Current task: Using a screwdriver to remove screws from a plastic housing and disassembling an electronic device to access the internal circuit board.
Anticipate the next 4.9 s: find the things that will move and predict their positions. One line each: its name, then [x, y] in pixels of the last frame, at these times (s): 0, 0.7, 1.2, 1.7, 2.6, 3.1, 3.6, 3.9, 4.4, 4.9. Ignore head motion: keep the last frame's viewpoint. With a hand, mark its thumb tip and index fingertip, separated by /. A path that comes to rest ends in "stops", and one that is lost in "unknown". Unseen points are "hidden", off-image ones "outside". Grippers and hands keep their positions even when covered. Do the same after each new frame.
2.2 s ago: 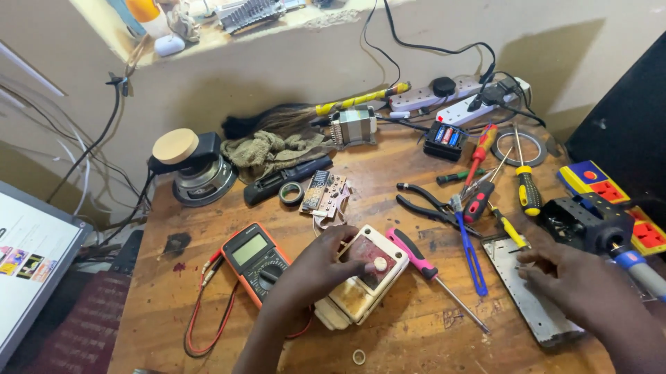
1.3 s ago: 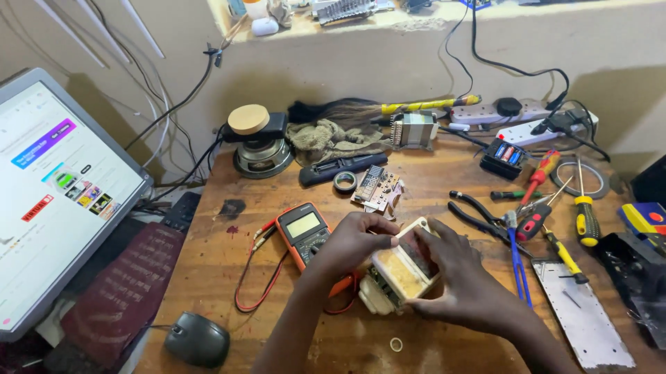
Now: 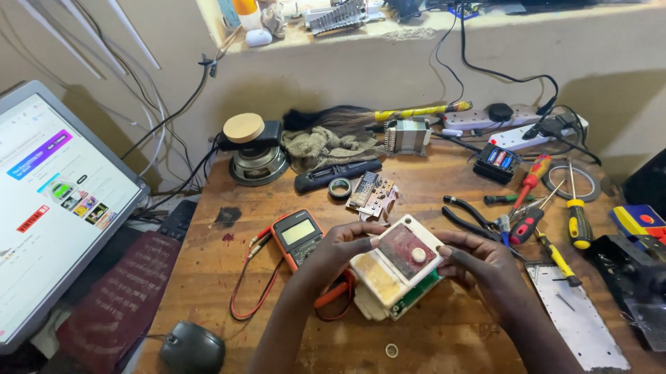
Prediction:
cream plastic cover with maroon panel and knob: [395, 260] [403, 275] [404, 274] [415, 266] [414, 247] [403, 215] [392, 212] [384, 208] [383, 207] [379, 206]
cream plastic housing with green circuit board: [390, 301] [375, 307] [402, 298] [423, 294] [421, 278] [424, 251] [417, 243] [415, 239] stops
left hand: [379, 241]/[387, 234] [385, 273]/[387, 250] [401, 326]/[387, 251] [405, 313]/[394, 244] [395, 278]/[396, 241] [376, 249]/[390, 207] [370, 255]/[382, 207] [361, 247]/[374, 203] [360, 247]/[372, 201] [358, 243]/[375, 197]
right hand: [443, 253]/[434, 238] [439, 267]/[435, 255] [435, 265]/[433, 249] [447, 272]/[439, 247] [427, 292]/[417, 219] [433, 284]/[458, 200] [434, 275]/[462, 200] [428, 274]/[458, 199] [429, 271]/[459, 205] [430, 263]/[458, 200]

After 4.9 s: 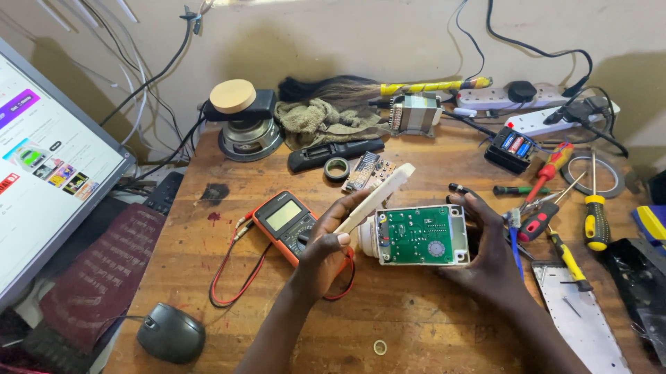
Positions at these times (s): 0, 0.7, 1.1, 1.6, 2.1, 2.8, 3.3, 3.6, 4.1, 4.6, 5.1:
cream plastic cover with maroon panel and knob: [375, 201] [371, 194] [360, 189] [379, 218] [376, 252] [376, 274] stops
cream plastic housing with green circuit board: [416, 236] [417, 233] [437, 227] [468, 219] [443, 228] [416, 236] [423, 234] [421, 236] [418, 236] [397, 222] [401, 227]
left hand: [348, 243]/[372, 187] [336, 232]/[364, 187] [348, 226]/[343, 184] [373, 255]/[371, 210] [396, 287]/[380, 209] [377, 234]/[389, 215] [380, 235]/[391, 214] [378, 233]/[393, 212] [393, 243]/[387, 213] [396, 245]/[382, 212] [399, 246]/[388, 210]
right hand: [429, 263]/[467, 194] [425, 272]/[467, 197] [450, 245]/[463, 216] [529, 198]/[480, 217] [500, 200]/[444, 218] [484, 212]/[426, 225] [477, 215]/[448, 231] [476, 216]/[439, 234] [462, 218]/[455, 244] [395, 230]/[399, 226] [407, 239]/[418, 242]

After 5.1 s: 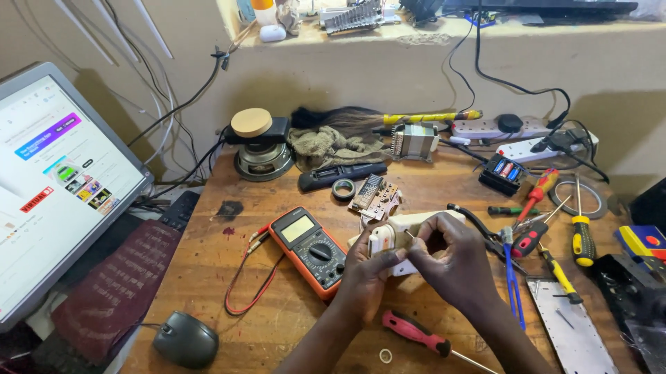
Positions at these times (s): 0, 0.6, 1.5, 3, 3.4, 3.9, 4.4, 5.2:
cream plastic cover with maroon panel and knob: [385, 274] [385, 274] [385, 274] [385, 274] [385, 274] [397, 247] [392, 239] [375, 199]
cream plastic housing with green circuit board: [406, 237] [409, 228] [498, 251] [421, 213] [422, 219] [464, 244] [473, 240] [434, 273]
left hand: [405, 252]/[394, 222] [372, 230]/[375, 215] [440, 223]/[444, 218] [371, 204]/[383, 192] [378, 206]/[386, 191] [391, 289]/[382, 226] [392, 268]/[378, 227] [336, 204]/[374, 199]
right hand: [412, 246]/[422, 248] [489, 222]/[481, 210] [460, 229]/[429, 221] [583, 285]/[542, 289] [446, 224]/[453, 199] [494, 261]/[492, 246] [506, 252]/[499, 226] [461, 277]/[474, 267]

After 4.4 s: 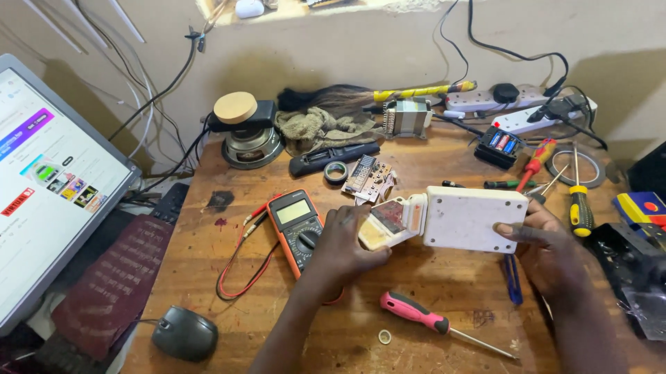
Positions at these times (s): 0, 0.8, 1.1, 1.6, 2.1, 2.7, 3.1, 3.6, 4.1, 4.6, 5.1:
cream plastic cover with maroon panel and knob: [385, 223] [366, 183] [367, 185] [379, 188] [393, 194] [368, 190] [366, 199] [381, 215] [372, 216] [368, 213] [359, 210]
cream plastic housing with green circuit board: [468, 218] [427, 256] [416, 259] [409, 262] stops
small yellow and black screwdriver: [565, 246] [565, 246] [565, 246] [565, 246] [565, 246] [565, 246] [565, 246] [565, 246] [560, 234] [424, 224] [380, 220]
left hand: [386, 252]/[371, 211] [324, 191]/[365, 183] [325, 193]/[367, 184] [345, 202]/[375, 190] [352, 208]/[391, 195] [340, 208]/[378, 176] [333, 206]/[379, 180] [343, 199]/[394, 187] [336, 199]/[388, 190] [331, 198]/[385, 186] [329, 199]/[363, 174]
right hand: [503, 229]/[495, 202] [457, 256]/[470, 246] [470, 254]/[457, 259] [455, 239]/[441, 220] [441, 234]/[438, 228] [553, 208]/[556, 190] [593, 205]/[579, 188] [580, 218]/[570, 204] [546, 233]/[554, 212] [432, 228]/[431, 225] [400, 223]/[399, 222]

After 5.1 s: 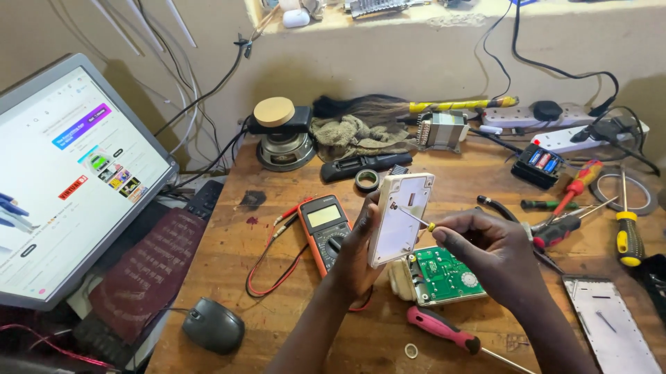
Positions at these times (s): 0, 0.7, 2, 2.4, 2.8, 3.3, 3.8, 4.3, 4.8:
small yellow and black screwdriver: [435, 229] [435, 232] [435, 232] [449, 235] [441, 227] [447, 235] [436, 239] [431, 235] [439, 241]
left hand: [372, 205]/[403, 183] [385, 217]/[389, 199] [383, 213]/[388, 197] [380, 207]/[384, 195] [399, 215]/[394, 190] [393, 220]/[398, 195] [394, 225]/[396, 200] [388, 225]/[393, 195] [388, 226]/[391, 196]
right hand: [438, 234]/[436, 233] [434, 233]/[435, 247] [435, 229]/[441, 257] [433, 233]/[434, 226] [434, 227]/[434, 241] [431, 243]/[436, 227] [442, 246]/[442, 248] [432, 230]/[431, 246] [422, 241]/[430, 231]

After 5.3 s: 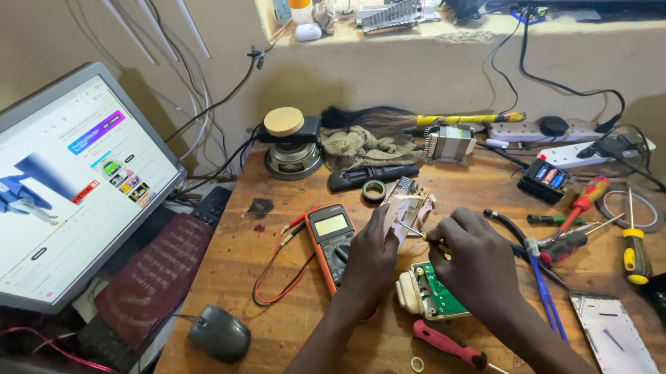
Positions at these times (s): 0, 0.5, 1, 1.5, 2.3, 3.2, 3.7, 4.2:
cream plastic housing with green circuit board: [431, 292] [431, 292] [431, 292] [431, 292] [431, 292] [449, 287] [478, 235] [493, 239]
pink-handled screwdriver: [459, 349] [459, 349] [459, 349] [459, 349] [459, 349] [459, 349] [459, 349] [498, 299]
small yellow and black screwdriver: [435, 243] [434, 240] [435, 246] [433, 245] [433, 239] [476, 277] [498, 251] [512, 292]
left hand: [393, 232]/[391, 206] [390, 237]/[393, 207] [401, 227]/[393, 208] [400, 227]/[395, 205] [399, 226]/[393, 207] [398, 224]/[395, 208] [396, 224]/[395, 209] [407, 228]/[398, 207]
right hand: [436, 245]/[438, 240] [429, 245]/[434, 239] [425, 252]/[427, 247] [435, 246]/[441, 268] [432, 248]/[435, 242] [471, 324]/[452, 259] [469, 263]/[499, 221] [486, 309]/[514, 305]

